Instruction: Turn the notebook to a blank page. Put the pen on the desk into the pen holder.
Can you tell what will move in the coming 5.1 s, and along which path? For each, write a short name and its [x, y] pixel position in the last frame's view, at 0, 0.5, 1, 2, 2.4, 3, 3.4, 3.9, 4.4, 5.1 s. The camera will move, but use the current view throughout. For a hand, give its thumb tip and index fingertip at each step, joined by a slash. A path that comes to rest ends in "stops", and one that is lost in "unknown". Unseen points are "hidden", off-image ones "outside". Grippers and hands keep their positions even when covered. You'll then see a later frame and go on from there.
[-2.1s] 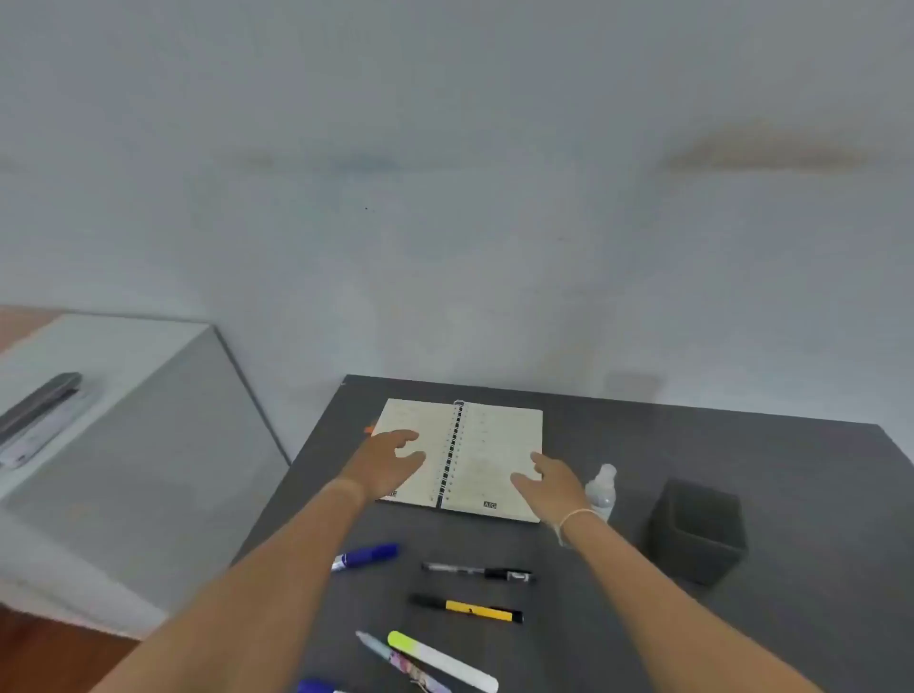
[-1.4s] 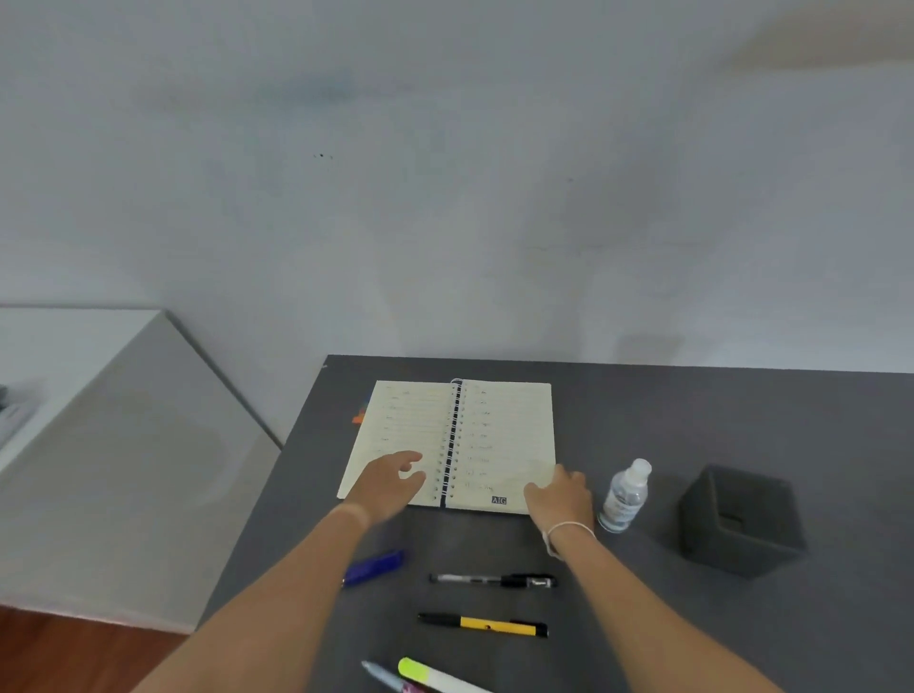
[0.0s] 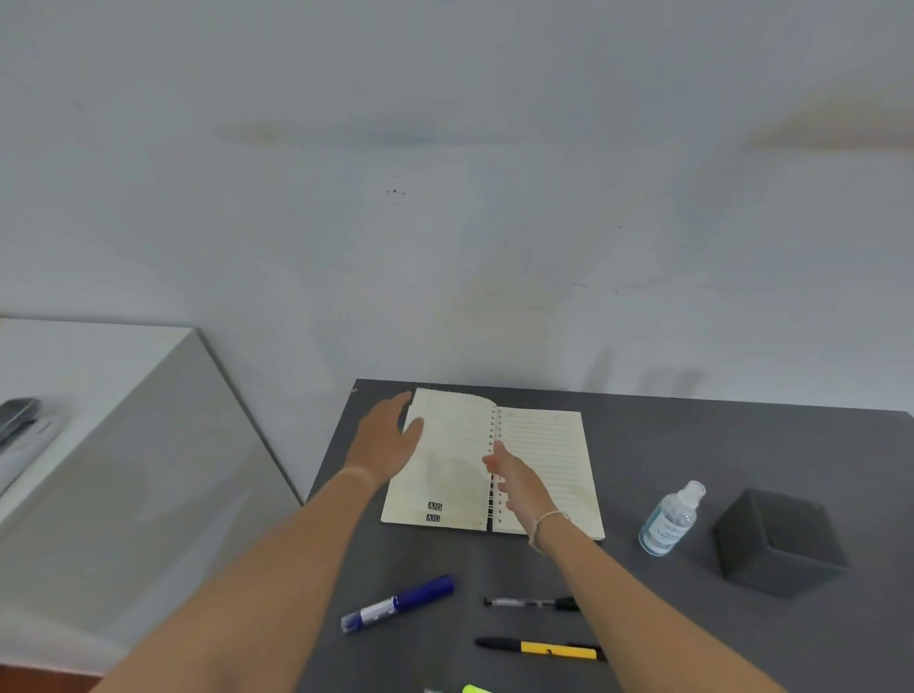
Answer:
thick blue marker: [398, 604] [398, 604] [398, 604] [414, 616] [434, 632] [532, 664] [566, 684] [644, 481] [770, 439] [772, 455]
black and clear pen: [531, 603] [531, 603] [531, 603] [520, 604] [545, 623] [590, 581] [615, 554] [737, 439] [884, 518] [871, 520]
yellow and black pen: [543, 649] [543, 649] [543, 649] [543, 649] [531, 644] [594, 592] [628, 568] [731, 452] [873, 493] [860, 506]
white and yellow highlighter: [476, 689] [476, 689] [476, 689] [476, 689] [476, 689] [476, 689] outside [646, 489] [785, 468] [782, 475]
left hand: [419, 420]/[409, 393] [453, 496]/[461, 468] [443, 511]/[452, 483] [384, 636]/[390, 617] [405, 651]/[402, 649] [519, 692]/[510, 680] outside [652, 512]/[638, 518] [812, 456]/[797, 447] [815, 482]/[799, 463]
right hand: [495, 444]/[478, 459] [518, 495]/[525, 474] [526, 506]/[526, 481] [542, 619]/[537, 613] [540, 650]/[537, 628] [603, 614]/[607, 605] [642, 592]/[642, 582] [748, 465]/[723, 459] [884, 486]/[886, 481] [864, 498]/[874, 493]

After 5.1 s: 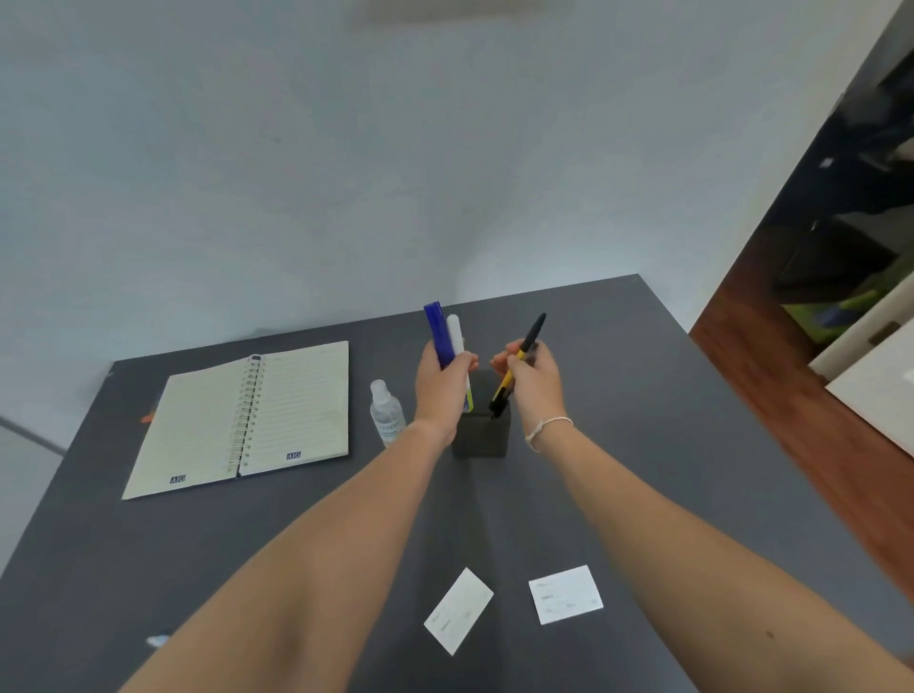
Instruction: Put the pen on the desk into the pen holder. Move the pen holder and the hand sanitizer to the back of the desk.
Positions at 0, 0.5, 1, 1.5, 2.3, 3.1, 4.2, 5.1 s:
thick blue marker: [440, 339] [486, 388] stops
black and clear pen: [514, 374] [502, 391] [502, 391] [502, 391] [502, 391] hidden hidden hidden
yellow and black pen: [516, 364] [502, 387] stops
light blue patterned pen: [158, 640] [158, 640] [158, 640] [158, 640] [222, 641] [431, 450] [498, 396] [509, 272]
blue and white whiteboard marker: [229, 675] [229, 675] [229, 675] [229, 675] [244, 653] [389, 429] [463, 384] [487, 267]
left hand: [473, 353]/[463, 340] [465, 354]/[462, 339] [434, 347]/[441, 332] [257, 430]/[272, 406] outside/[191, 682] [352, 446]/[364, 393] [455, 386]/[457, 361] [454, 434]/[460, 397]
right hand: [512, 357]/[507, 351] [517, 367]/[505, 349] [516, 355]/[499, 336] [380, 421]/[355, 409] [260, 656]/[256, 653] [430, 414]/[428, 405] [503, 390]/[501, 375] [501, 436]/[507, 411]

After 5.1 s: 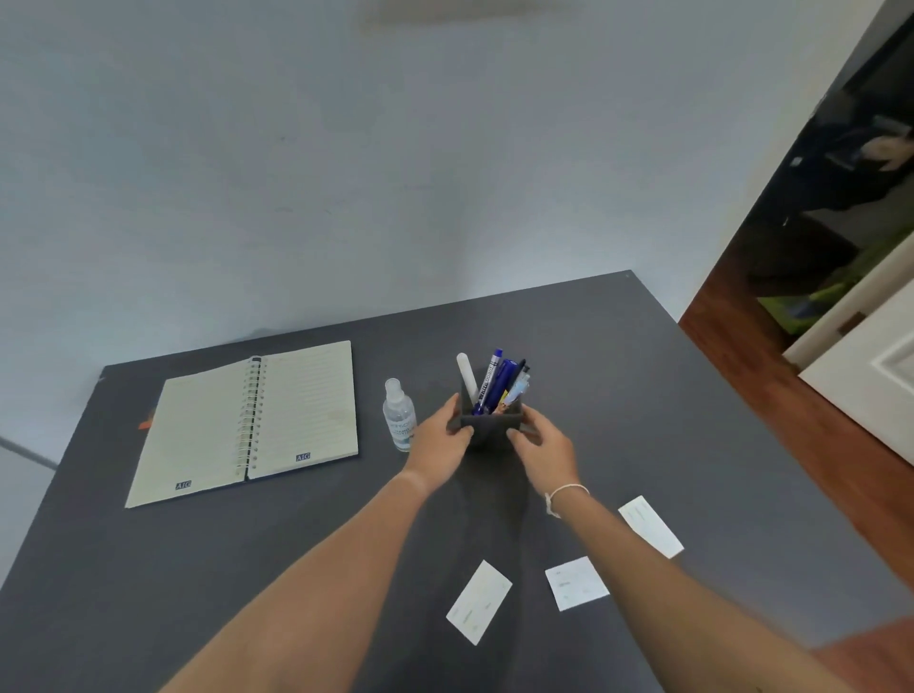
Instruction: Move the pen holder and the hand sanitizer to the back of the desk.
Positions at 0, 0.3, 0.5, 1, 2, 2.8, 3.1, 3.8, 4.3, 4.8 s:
black square pen holder: [491, 417] [496, 405] [505, 377] [508, 307] [492, 296] stops
hand sanitizer bottle: [400, 416] [400, 416] [400, 416] [400, 416] [400, 416] [400, 416] [400, 416] [440, 374] [535, 306] [535, 283]
left hand: [467, 430]/[471, 394] [476, 415]/[471, 379] [486, 386]/[476, 352] [496, 318]/[475, 295] [482, 304]/[463, 284] [437, 289]/[436, 273] [362, 329]/[365, 312] [385, 396]/[386, 377] [489, 396]/[479, 379] [497, 397]/[486, 375]
right hand: [512, 431]/[517, 406] [519, 415]/[523, 394] [529, 385]/[531, 364] [532, 309]/[529, 293] [517, 302]/[513, 283] [494, 362]/[486, 342] [427, 416]/[425, 381] [434, 379]/[439, 359] [532, 299]/[539, 287] [535, 280]/[540, 266]

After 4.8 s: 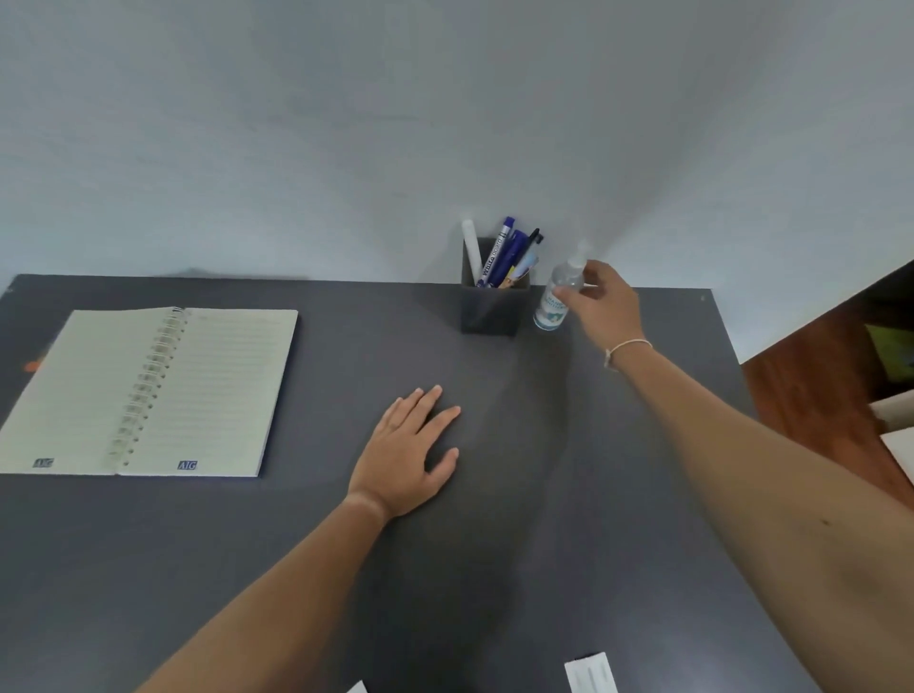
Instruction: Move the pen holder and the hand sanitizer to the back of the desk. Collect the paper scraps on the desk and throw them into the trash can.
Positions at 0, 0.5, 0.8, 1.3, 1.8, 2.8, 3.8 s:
white paper scrap: [357, 687] [357, 687] [357, 687] [357, 687] [357, 687] [367, 675] [376, 681]
narrow white paper scrap: [590, 674] [590, 674] [590, 674] [590, 674] [590, 674] [596, 690] outside
left hand: [455, 447]/[456, 404] [454, 446]/[454, 404] [455, 447]/[454, 406] [442, 488]/[442, 451] [405, 616]/[403, 570] outside/[339, 684] outside/[357, 688]
right hand: [557, 290]/[574, 267] [553, 288]/[563, 264] [555, 290]/[574, 252] [584, 417]/[582, 386] [561, 584]/[543, 551] outside/[580, 659] outside

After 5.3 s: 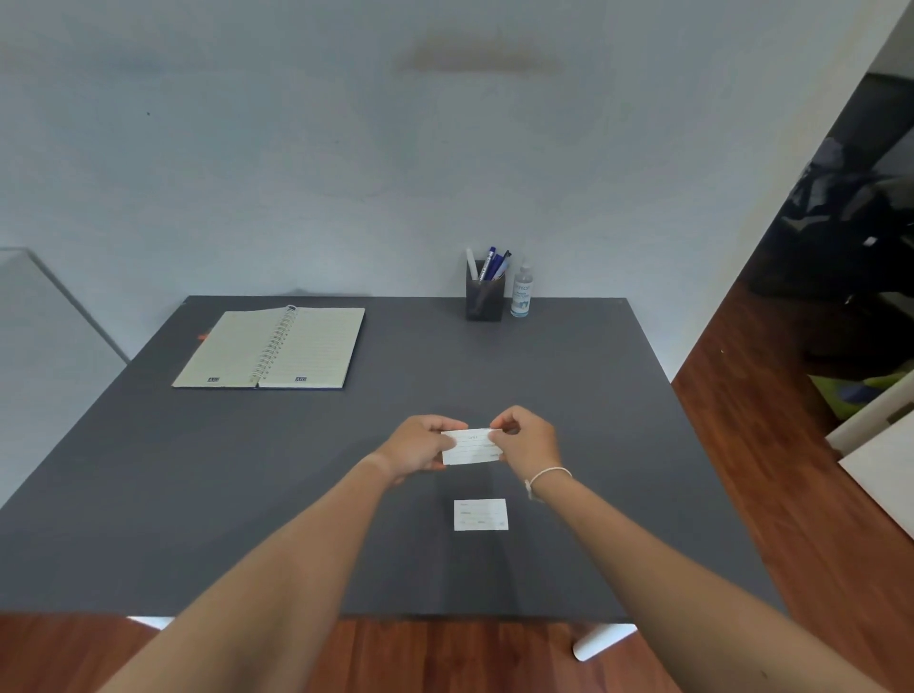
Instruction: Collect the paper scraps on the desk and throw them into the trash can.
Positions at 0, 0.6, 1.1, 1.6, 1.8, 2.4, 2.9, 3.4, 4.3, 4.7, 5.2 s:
white paper scrap: [470, 446] [443, 470] [435, 481] [432, 480] [431, 479] [434, 476] [457, 465] [456, 456] [588, 399] [670, 359] [665, 394]
wide white paper scrap: [480, 514] [480, 515] [478, 515] [479, 513] [481, 501] [470, 468] [457, 465] [456, 456] [588, 399] [670, 359] [665, 394]
narrow white paper scrap: [473, 446] [443, 470] [435, 481] [432, 480] [431, 479] [434, 476] [457, 465] [456, 456] [588, 399] [670, 359] [665, 394]
left hand: [450, 444]/[467, 430] [419, 470]/[438, 459] [411, 480]/[431, 468] [408, 480]/[426, 467] [406, 480]/[426, 466] [416, 477]/[435, 462] [439, 464]/[456, 450] [437, 454]/[455, 442] [567, 392]/[581, 386] [630, 355]/[636, 352] [656, 375]/[650, 360]
right hand: [497, 435]/[493, 432] [495, 516]/[491, 492] [493, 516]/[492, 497] [498, 514]/[495, 510] [493, 520]/[499, 504] [493, 466]/[478, 444] [481, 461]/[473, 444] [484, 460]/[472, 433] [611, 405]/[602, 387] [688, 371]/[685, 354] [671, 405]/[674, 392]

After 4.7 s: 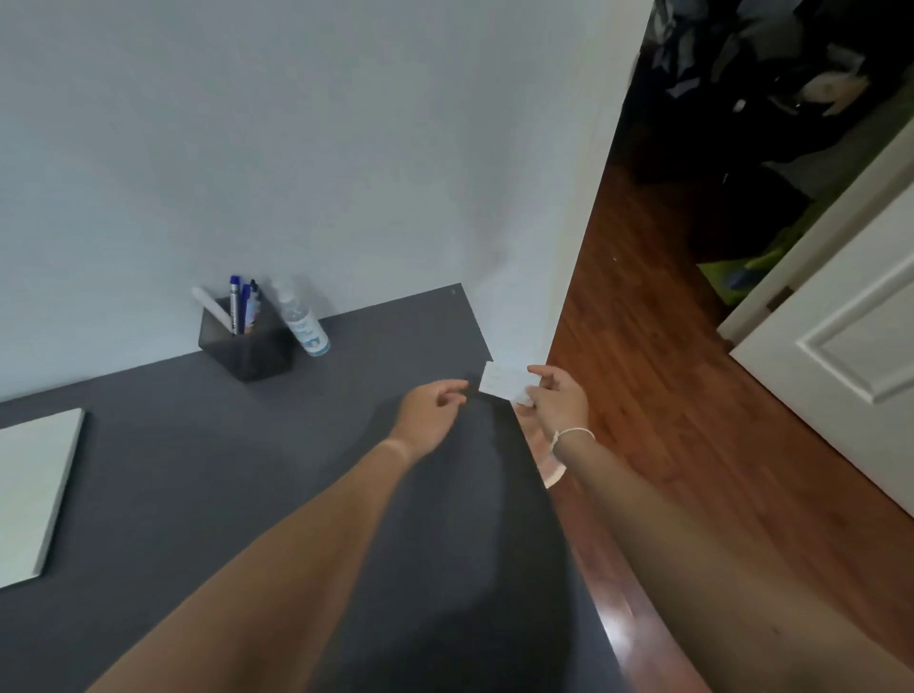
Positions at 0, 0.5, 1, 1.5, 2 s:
white paper scrap: [508, 383] [529, 393] [513, 423] [513, 417] [518, 440]
wide white paper scrap: [508, 383] [529, 393] [513, 423] [513, 417] [518, 440]
narrow white paper scrap: [508, 383] [529, 393] [513, 423] [513, 417] [518, 440]
left hand: [452, 400]/[464, 385] [496, 406]/[492, 377] stops
right hand: [532, 394]/[526, 370] [537, 407]/[539, 387] [520, 433]/[521, 416] [517, 421]/[522, 416] [521, 428]/[526, 429]

